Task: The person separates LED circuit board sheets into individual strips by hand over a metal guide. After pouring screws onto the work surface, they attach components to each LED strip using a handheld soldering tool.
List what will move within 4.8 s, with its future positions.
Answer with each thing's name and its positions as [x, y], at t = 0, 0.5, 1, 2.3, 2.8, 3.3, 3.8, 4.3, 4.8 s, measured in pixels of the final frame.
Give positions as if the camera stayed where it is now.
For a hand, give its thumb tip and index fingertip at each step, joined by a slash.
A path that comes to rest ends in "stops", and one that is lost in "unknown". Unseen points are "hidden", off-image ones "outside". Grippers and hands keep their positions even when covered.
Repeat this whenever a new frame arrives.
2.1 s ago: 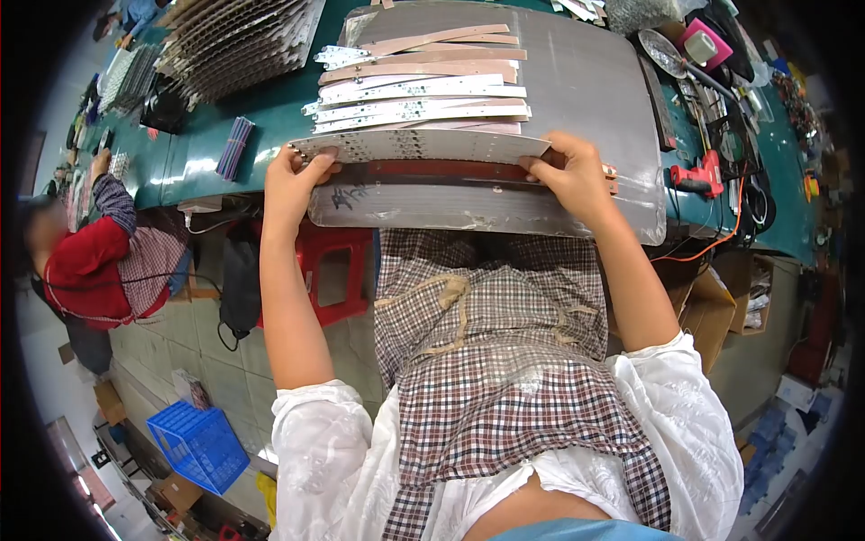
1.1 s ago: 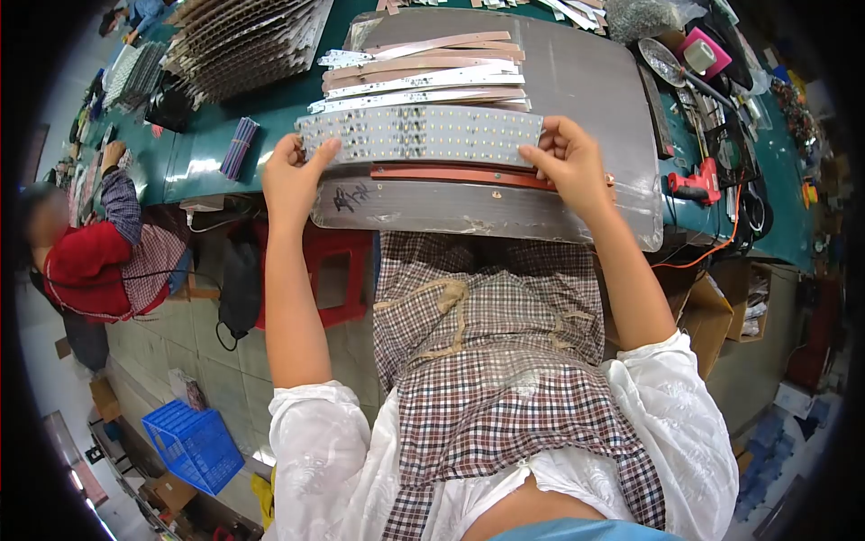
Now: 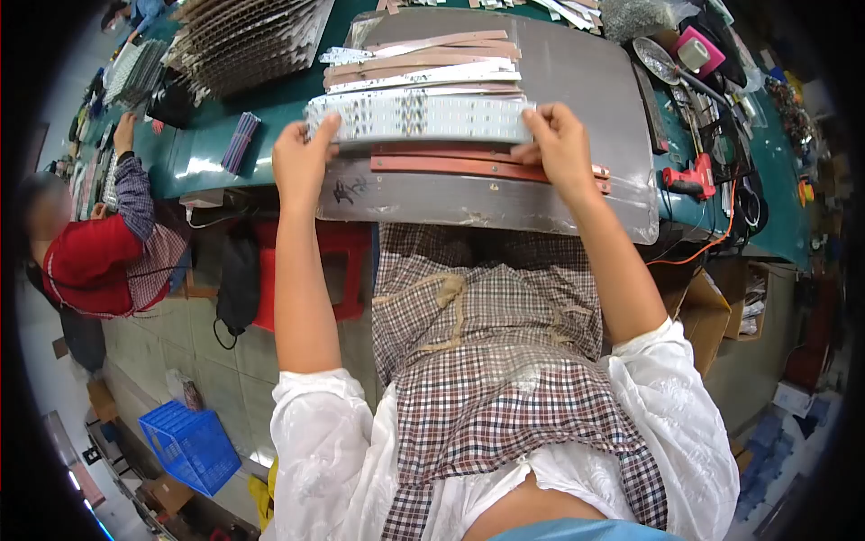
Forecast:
white LED circuit board sheet: [422, 119] [420, 141] [424, 146] [426, 147] [428, 152] [429, 150] [422, 135] hidden hidden
bundle of white and copper LED strips: [422, 68] [422, 68] [422, 68] [422, 68] [422, 68] [422, 68] [422, 68] [433, 56] [444, 24]
left hand: [337, 115]/[324, 131] [335, 145]/[320, 140] [340, 136]/[332, 143] [345, 141]/[334, 144] [346, 146]/[340, 148] [358, 135]/[337, 151] [347, 110]/[326, 117] [404, 166]/[395, 85] [404, 130]/[424, 42]
right hand: [526, 117]/[531, 125] [524, 146]/[522, 132] [519, 148]/[518, 148] [525, 154]/[526, 148] [524, 159]/[525, 154] [509, 145]/[526, 154] [505, 192]/[510, 142] [500, 160]/[503, 137] [474, 127]/[463, 36]

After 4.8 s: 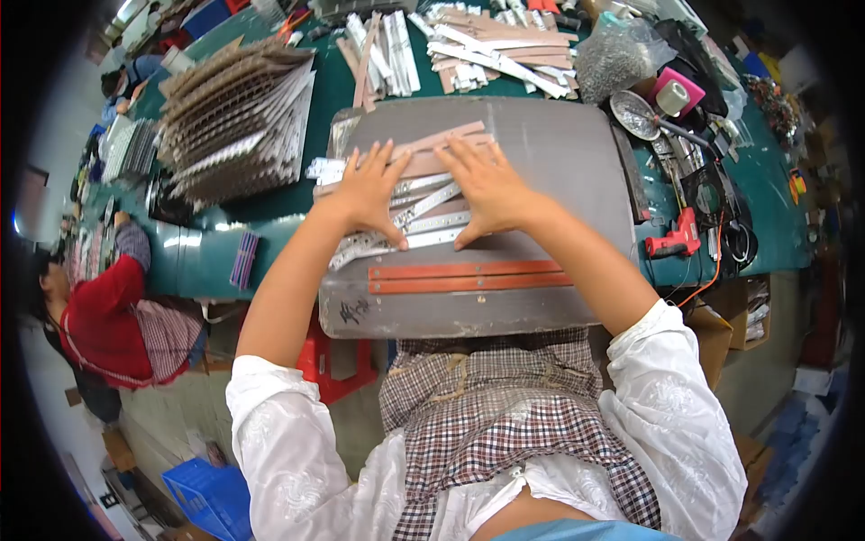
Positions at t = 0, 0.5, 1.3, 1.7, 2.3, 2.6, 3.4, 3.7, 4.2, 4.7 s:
bundle of white and copper LED strips: [416, 192] [413, 186] [460, 179] [515, 210] [505, 225] [509, 225] [505, 231] [516, 231] [590, 218] [596, 221]
dark rectangular bar: [631, 173] [631, 173] [631, 173] [629, 174] [643, 172] [594, 176] [540, 184] stops
left hand: [397, 248]/[405, 153] [406, 217]/[393, 174] [481, 172]/[471, 158] [535, 200]/[523, 198] [520, 219]/[509, 212] [521, 218]/[514, 213] [520, 226]/[512, 222] [533, 224]/[523, 219] [608, 218]/[598, 198] [607, 226]/[584, 205]
right hand: [460, 241]/[440, 150] [451, 235]/[476, 196] [506, 191]/[519, 151] [631, 183]/[644, 180] [646, 181]/[655, 175] [615, 186]/[609, 176] [570, 194]/[562, 175] [570, 198]/[559, 176] [607, 193]/[604, 180] [602, 231]/[623, 192]

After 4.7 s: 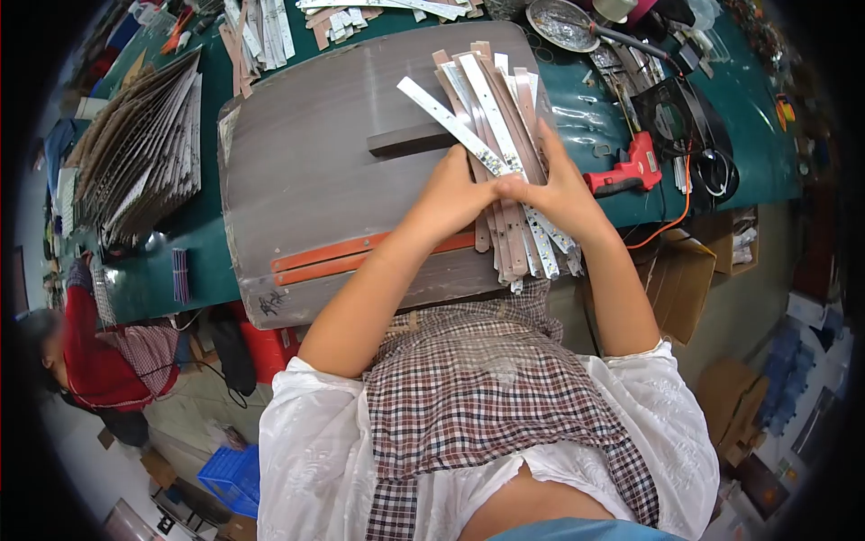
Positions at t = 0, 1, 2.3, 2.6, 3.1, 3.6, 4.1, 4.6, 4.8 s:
left hand: [510, 175]/[486, 148] [501, 178]/[491, 178] [484, 185]/[464, 181] [487, 183]/[466, 173] [489, 190]/[466, 177] [487, 191]/[469, 179] [482, 192]/[461, 185] [469, 192]/[451, 182] [467, 192]/[450, 182]
right hand: [497, 186]/[541, 124] [508, 180]/[535, 143] outside outside outside outside outside outside outside

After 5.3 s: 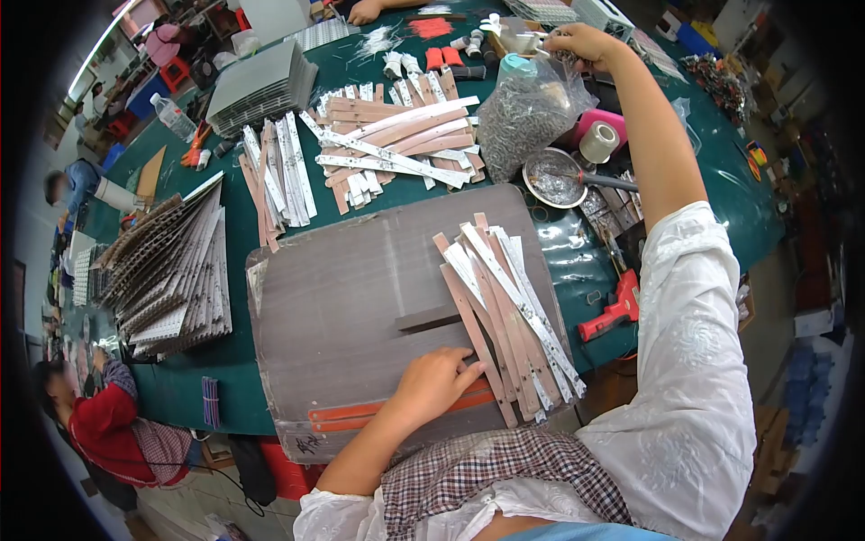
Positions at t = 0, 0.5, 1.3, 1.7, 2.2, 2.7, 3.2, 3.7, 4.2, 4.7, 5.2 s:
handful of small metal components: [557, 49] [446, 173] [405, 359] [401, 345] stops
red soldering gun: [623, 302] [623, 302] [623, 302] [623, 302] [624, 303] [634, 300] [782, 406] [669, 418] [541, 408] [501, 348] [525, 340]
left hand: [482, 368]/[466, 353] [422, 370]/[402, 352] [403, 387]/[372, 348] [399, 374]/[397, 361] [404, 368]/[400, 362] [402, 380]/[401, 374] [439, 406]/[439, 399] [450, 446]/[449, 438] [391, 426]/[389, 419] [436, 388]/[434, 382] [449, 374]/[446, 371]
right hand: [544, 44]/[545, 45] [425, 224]/[427, 211] [402, 357]/[384, 354] [505, 310]/[509, 302] [600, 306]/[630, 317] [633, 308]/[631, 302] unknown

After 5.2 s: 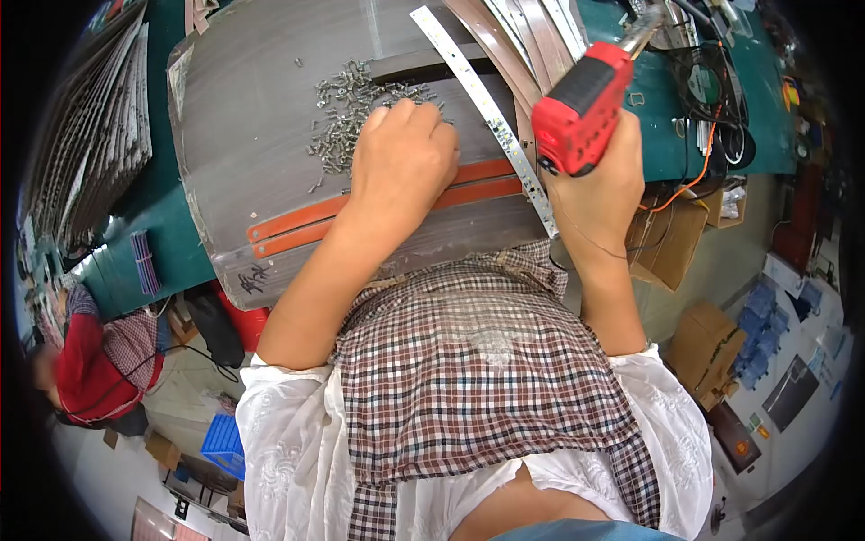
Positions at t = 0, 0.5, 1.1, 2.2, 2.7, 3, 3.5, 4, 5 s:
red soldering gun: [581, 108] [496, 105] [575, 78] [582, 94] [585, 95] [582, 96] [586, 107] [549, 99] [594, 244]
single white LED strip: [495, 119] [483, 103] [509, 108] [474, 117] [475, 119] [475, 120] [473, 121] [460, 109] [455, 102]
left hand: [450, 152]/[448, 145] [427, 125]/[427, 119] [421, 128]/[424, 121] [447, 138]/[439, 122] [449, 141]/[442, 123] [450, 142]/[444, 124] [450, 138]/[446, 122] [448, 118]/[449, 107] [441, 107]/[444, 88]
right hand: [544, 142]/[590, 109] [532, 142]/[535, 110] [514, 138]/[555, 93] [480, 166]/[525, 113] [484, 168]/[525, 114] [482, 171]/[524, 117] [482, 170]/[531, 112] [474, 150]/[523, 101] [534, 254]/[540, 239]

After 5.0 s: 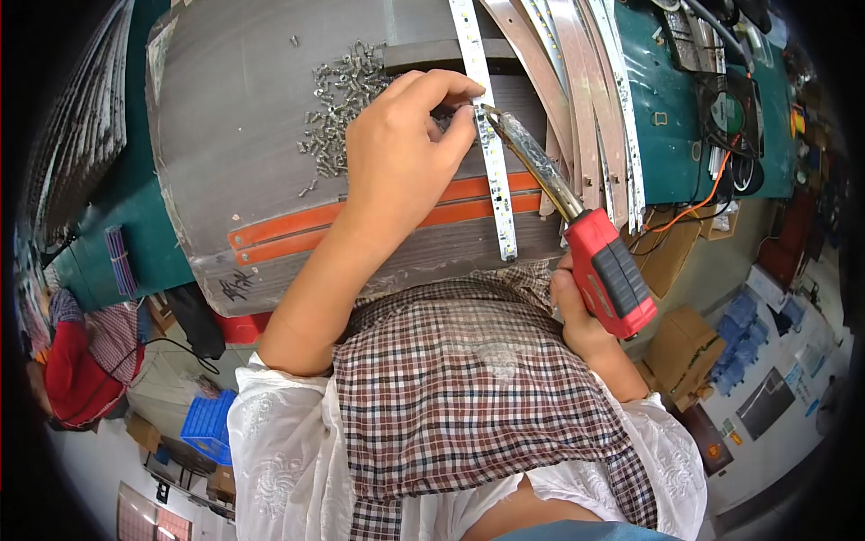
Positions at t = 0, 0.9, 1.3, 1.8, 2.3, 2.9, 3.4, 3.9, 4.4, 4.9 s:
red soldering gun: [608, 273] [598, 274] [633, 290] [600, 117] [629, 108] [640, 108] [644, 103] [642, 97] [714, 121] [701, 181]
single white LED strip: [484, 108] [480, 108] [480, 109] [488, 111] [486, 115] [183, 142] [178, 155] [175, 147] stops
single white LED strip: hidden hidden hidden hidden hidden hidden hidden [600, 89] [629, 104] [570, 145]
left hand: [466, 112]/[472, 90] [465, 112]/[472, 90] [464, 113]/[470, 91] [468, 118]/[472, 93] [492, 146]/[484, 89] [193, 140]/[178, 92] [197, 114]/[181, 89] [292, 45]/[287, 31] [395, 77]/[395, 61] [516, 141]/[517, 121]
right hand: [545, 279]/[554, 264] [542, 273]/[553, 260] [567, 278]/[572, 271] [573, 151]/[632, 117] [586, 140]/[636, 120] [589, 141]/[634, 120] [598, 133]/[641, 116] [611, 133]/[648, 110] [641, 127]/[683, 119] [590, 194]/[630, 162]

